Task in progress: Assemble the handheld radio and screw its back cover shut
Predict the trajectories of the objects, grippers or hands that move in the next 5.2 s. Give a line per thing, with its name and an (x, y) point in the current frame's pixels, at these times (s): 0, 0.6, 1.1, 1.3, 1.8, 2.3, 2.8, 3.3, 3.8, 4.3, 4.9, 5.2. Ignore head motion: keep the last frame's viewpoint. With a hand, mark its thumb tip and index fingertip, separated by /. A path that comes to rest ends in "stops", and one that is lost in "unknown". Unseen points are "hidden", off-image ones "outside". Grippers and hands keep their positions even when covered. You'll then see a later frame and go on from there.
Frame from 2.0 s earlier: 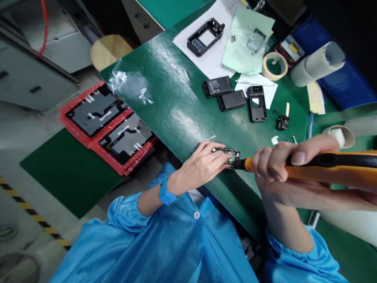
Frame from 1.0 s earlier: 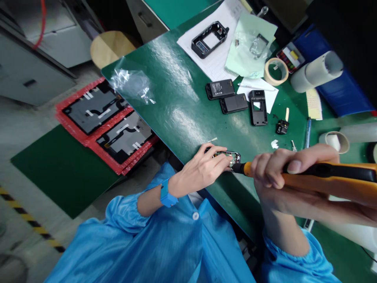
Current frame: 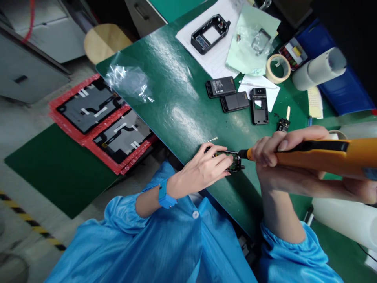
orange electric screwdriver: (318, 156) (307, 157) (306, 153) (304, 152) (306, 151) (316, 130) (319, 84) (354, 122) hidden hidden hidden (284, 157)
left hand: (228, 170)/(231, 160) (228, 170)/(230, 161) (228, 170)/(230, 161) (229, 170)/(229, 162) (229, 170)/(229, 161) (229, 169)/(230, 163) (231, 174)/(234, 163) (217, 146)/(219, 138) (210, 152)/(210, 156) (210, 152)/(208, 156) (234, 192)/(224, 188) (235, 193)/(225, 187)
right hand: (357, 150)/(280, 149) (320, 181)/(272, 158) (311, 168)/(269, 159) (338, 155)/(270, 155) (314, 151)/(270, 151) unknown

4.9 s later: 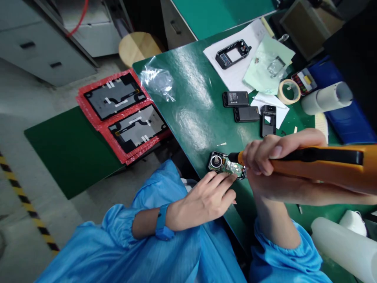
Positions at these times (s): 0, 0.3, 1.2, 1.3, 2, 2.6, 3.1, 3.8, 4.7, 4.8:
orange electric screwdriver: (315, 163) (293, 156) (274, 153) (273, 152) (276, 152) (309, 162) (323, 219) (294, 205) (258, 184) (255, 184)
left hand: (235, 198)/(226, 193) (236, 199)/(227, 192) (231, 194)/(225, 190) (230, 193)/(225, 190) (228, 193)/(225, 187) (232, 192)/(225, 187) (229, 182)/(221, 187) (218, 176)/(214, 183) (218, 170)/(222, 146) (218, 170)/(222, 146)

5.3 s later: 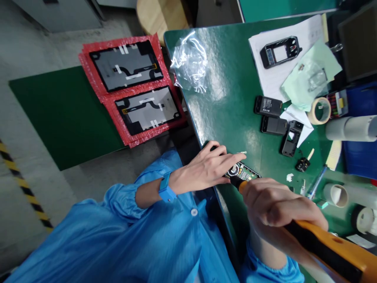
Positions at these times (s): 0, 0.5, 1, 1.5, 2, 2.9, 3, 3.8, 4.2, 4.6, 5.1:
black handheld radio with exposed circuit board: (243, 172) (241, 171) (241, 172) (243, 179) (243, 183) (245, 186) (247, 188) (307, 202) (339, 236) (365, 248) (374, 254)
orange electric screwdriver: (309, 236) (310, 235) (362, 262) outside (357, 194) (358, 190) stops
left hand: (237, 183)/(244, 156) (236, 181)/(243, 158) (234, 183)/(242, 160) (230, 179)/(241, 163) (231, 179)/(239, 166) (232, 180)/(250, 174) (237, 184)/(249, 176) (285, 198)/(304, 183) (325, 248)/(371, 228) (343, 263)/(359, 225) (327, 246)/(367, 250)
right hand: (294, 226)/(272, 233) (304, 230)/(268, 227) outside/(282, 232) outside/(372, 198) (339, 200)/(317, 183) (275, 191)/(271, 183) (270, 188)/(268, 182) (267, 196)/(263, 188) outside/(297, 236) outside/(325, 245) outside/(338, 252)

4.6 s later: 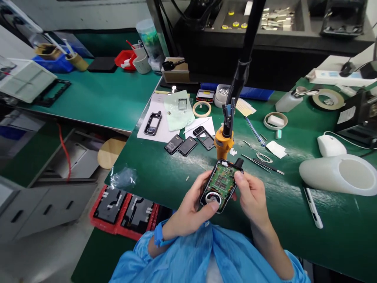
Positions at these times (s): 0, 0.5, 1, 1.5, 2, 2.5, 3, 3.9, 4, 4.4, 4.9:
black handheld radio with exposed circuit board: (220, 186) (226, 183) (224, 180) stops
left hand: (219, 205)/(218, 172) (221, 198)/(224, 184) (220, 190)/(222, 189) (221, 187)/(221, 188) (221, 186)/(221, 187) (220, 186)/(222, 186) (220, 186)/(223, 186) (225, 185)/(223, 187) (225, 186)/(222, 185) (225, 183)/(211, 157) (230, 190)/(217, 162)
right hand: (235, 171)/(232, 193) (244, 165)/(236, 191) (239, 166)/(234, 192) (240, 164)/(230, 191) (241, 165)/(231, 190) (240, 163)/(230, 186) (237, 163)/(230, 188) (240, 164)/(232, 186) (241, 165)/(233, 187) (239, 166)/(232, 187) (243, 167)/(234, 188)

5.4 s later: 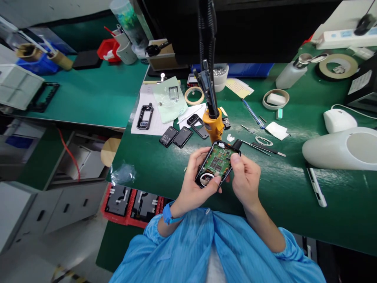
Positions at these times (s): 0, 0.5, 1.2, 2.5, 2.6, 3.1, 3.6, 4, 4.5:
black handheld radio with exposed circuit board: (217, 165) (216, 166) (214, 167) (211, 162) (211, 163) (215, 166) (220, 178) (220, 186) (224, 191)
left hand: (224, 177)/(210, 150) (222, 179)/(210, 151) (219, 175)/(208, 154) (202, 181)/(199, 155) (201, 180)/(199, 156) (206, 185)/(196, 156) (204, 190)/(200, 167) (203, 195)/(199, 170) (209, 200)/(202, 173)
right hand: (232, 150)/(229, 174) (232, 152)/(228, 174) (229, 155)/(226, 175) (205, 172)/(208, 168) (204, 172)/(206, 167) (207, 174)/(208, 166) (207, 184)/(212, 160) (209, 196)/(212, 158) (204, 199)/(207, 165)

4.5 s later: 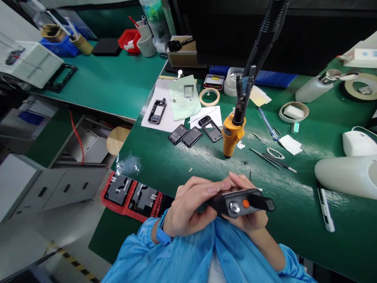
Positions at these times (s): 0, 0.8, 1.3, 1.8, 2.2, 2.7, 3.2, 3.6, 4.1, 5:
black handheld radio with exposed circuit board: (238, 203) (237, 202) (235, 181) (236, 181) (239, 181) (230, 172) (231, 182) (232, 184) (226, 169) (218, 174)
left hand: (221, 209)/(222, 183) (223, 205)/(217, 182) (213, 191)/(220, 171) (214, 193)/(221, 172) (214, 187)/(225, 171) (213, 189)/(213, 166) (213, 190)/(216, 172) (214, 192)/(217, 174) (214, 182)/(212, 164) (213, 181)/(208, 160)
right hand: (212, 207)/(220, 172) (224, 213)/(225, 176) (223, 186)/(230, 164) (221, 186)/(234, 161) (219, 183)/(223, 161) (217, 181)/(225, 162) (217, 185)/(231, 162) (217, 190)/(233, 162) (218, 178)/(222, 167) (215, 180)/(216, 166)

